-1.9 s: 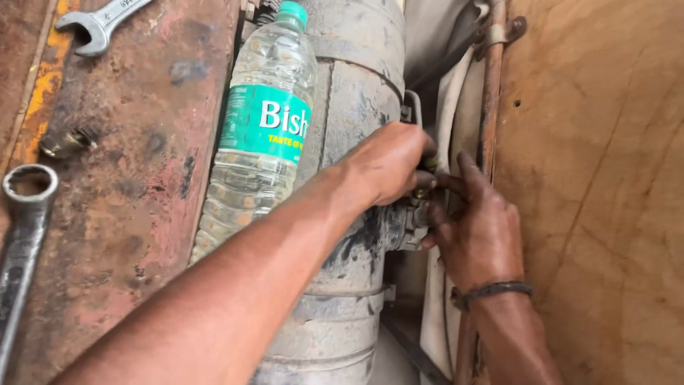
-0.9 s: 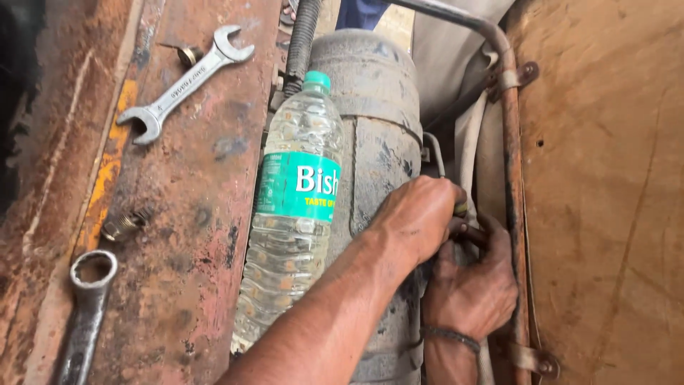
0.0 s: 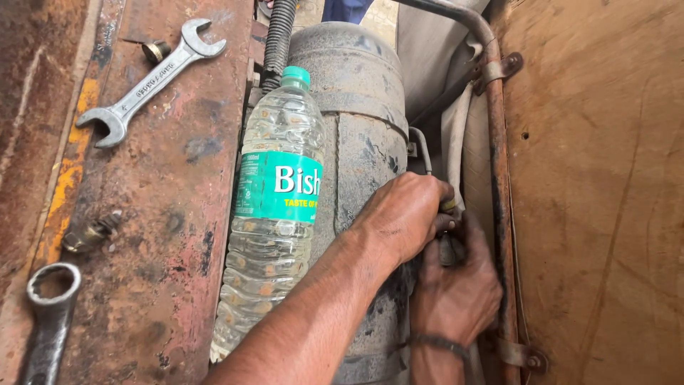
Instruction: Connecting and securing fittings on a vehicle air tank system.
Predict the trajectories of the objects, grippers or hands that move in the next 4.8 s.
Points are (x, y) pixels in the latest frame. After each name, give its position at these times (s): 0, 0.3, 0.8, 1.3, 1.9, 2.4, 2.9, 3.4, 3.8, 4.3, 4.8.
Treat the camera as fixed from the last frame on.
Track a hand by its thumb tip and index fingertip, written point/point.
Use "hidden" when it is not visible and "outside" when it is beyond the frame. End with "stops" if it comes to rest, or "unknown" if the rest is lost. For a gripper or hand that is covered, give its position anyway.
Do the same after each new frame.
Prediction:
right hand: (428, 237)/(462, 218) (434, 224)/(457, 220) (443, 226)/(472, 208) (447, 232)/(468, 208) (446, 231)/(467, 221) (439, 244)/(463, 229) (433, 232)/(454, 224) (438, 232)/(453, 225) (432, 229)/(457, 231) (435, 229)/(454, 235) (441, 221)/(450, 234)

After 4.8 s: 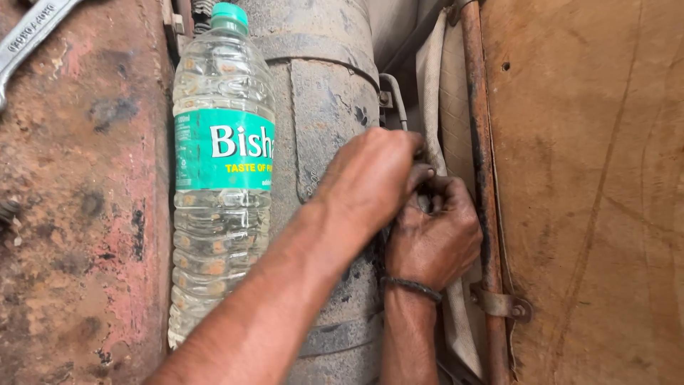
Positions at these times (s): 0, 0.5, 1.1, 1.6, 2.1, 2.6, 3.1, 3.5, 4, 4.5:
left hand: (423, 177)/(418, 172) (394, 175)/(388, 173) (396, 181)/(386, 177) (393, 188)/(389, 177) (382, 193)/(394, 180) (395, 181)/(399, 178) (395, 181)/(400, 177) (392, 185)/(395, 179) (398, 151)/(406, 157) (396, 164)/(403, 160)
right hand: (410, 176)/(422, 190) (404, 190)/(427, 178) (405, 196)/(425, 181) (407, 196)/(428, 186) (407, 190)/(424, 181) (406, 192)/(425, 172) (402, 194)/(421, 179) (402, 189)/(416, 181) (404, 194)/(416, 189) (395, 188)/(414, 178)

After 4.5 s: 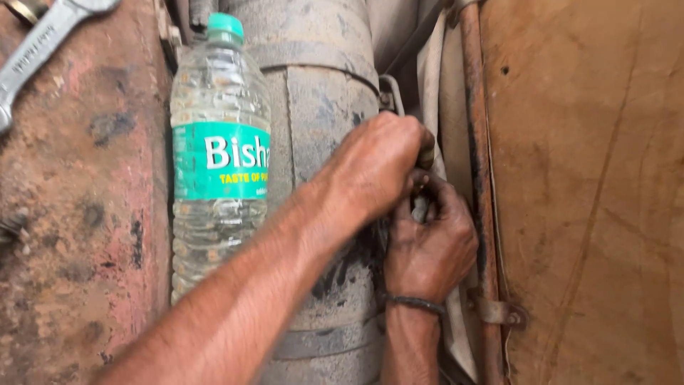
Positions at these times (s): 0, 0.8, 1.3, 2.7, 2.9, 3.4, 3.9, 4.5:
left hand: (404, 165)/(412, 160) (413, 179)/(428, 160) (397, 172)/(429, 148) (412, 185)/(405, 169) (413, 184)/(409, 169) (413, 189)/(410, 170) (408, 181)/(415, 167) (388, 165)/(397, 164)
right hand: (403, 190)/(423, 179) (406, 191)/(422, 183) (408, 192)/(429, 187) (402, 200)/(419, 189) (401, 198)/(417, 186) (400, 199)/(415, 184) (394, 213)/(416, 188) (427, 167)/(415, 121)

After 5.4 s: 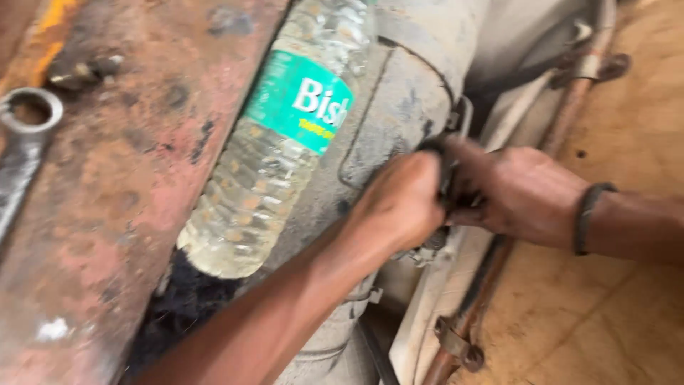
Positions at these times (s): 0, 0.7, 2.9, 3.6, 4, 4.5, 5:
small brass fitting bolt: hidden (461, 152) (435, 187) (439, 186) (441, 185) (431, 181) (436, 180)
left hand: (431, 200)/(431, 190) (441, 263)/(465, 225) (338, 333)/(330, 314) (444, 210)/(381, 153) (441, 220)/(391, 161) (431, 208)/(386, 151) (436, 213)/(391, 145)
right hand: (454, 217)/(451, 146) (465, 158)/(468, 137) (425, 184)/(450, 190) (425, 185)/(434, 185) (467, 184)/(446, 181) (457, 184)/(440, 176) (441, 184)/(431, 177)

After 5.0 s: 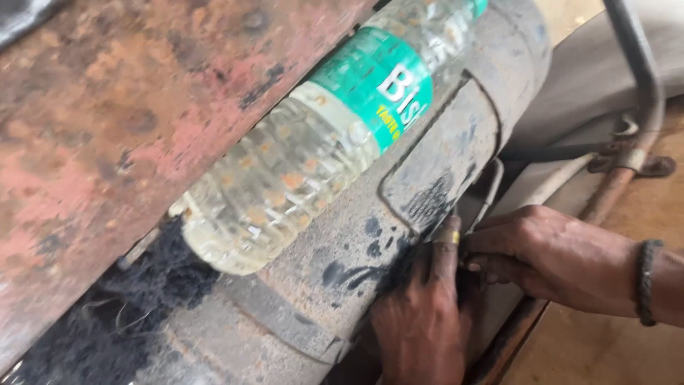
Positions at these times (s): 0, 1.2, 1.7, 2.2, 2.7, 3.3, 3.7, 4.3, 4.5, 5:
small brass fitting bolt: (471, 265) (468, 261) (467, 251) (468, 251) (469, 252) (467, 250) (465, 253) (461, 241) stops
left hand: (461, 300)/(446, 213) (483, 298)/(437, 223) (481, 297)/(435, 219) (471, 277)/(431, 205) (461, 282)/(433, 204) (449, 298)/(435, 221) (474, 276)/(442, 207) (465, 267)/(443, 197) (470, 277)/(442, 199) (464, 288)/(444, 202)
right hand: (478, 272)/(465, 259) (478, 275)/(470, 259) (473, 267)/(488, 280) (448, 250)/(466, 271) (455, 247)/(466, 269) (489, 250)/(490, 244) (510, 259)/(470, 247) (469, 259)/(470, 249) (470, 260)/(480, 256) (465, 249)/(480, 265)

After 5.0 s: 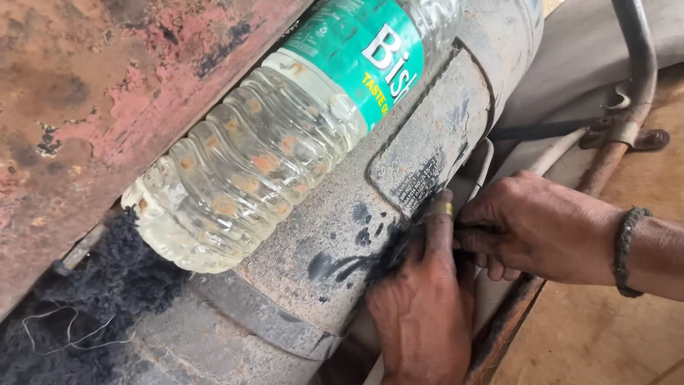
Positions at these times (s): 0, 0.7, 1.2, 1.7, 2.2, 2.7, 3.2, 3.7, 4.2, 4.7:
left hand: (461, 282)/(436, 193) (437, 270)/(428, 205) (461, 257)/(440, 195) (454, 262)/(434, 191) (454, 254)/(436, 211) (466, 270)/(434, 192) (466, 271)/(438, 187) (464, 258)/(440, 217) (460, 260)/(440, 199) (467, 264)/(439, 211)
right hand: (460, 242)/(476, 257) (476, 246)/(470, 230) (454, 246)/(466, 244) (455, 238)/(467, 250) (461, 246)/(464, 234) (463, 245)/(477, 252) (453, 237)/(481, 261) (476, 253)/(487, 248) (463, 246)/(478, 255) (472, 244)/(491, 245)

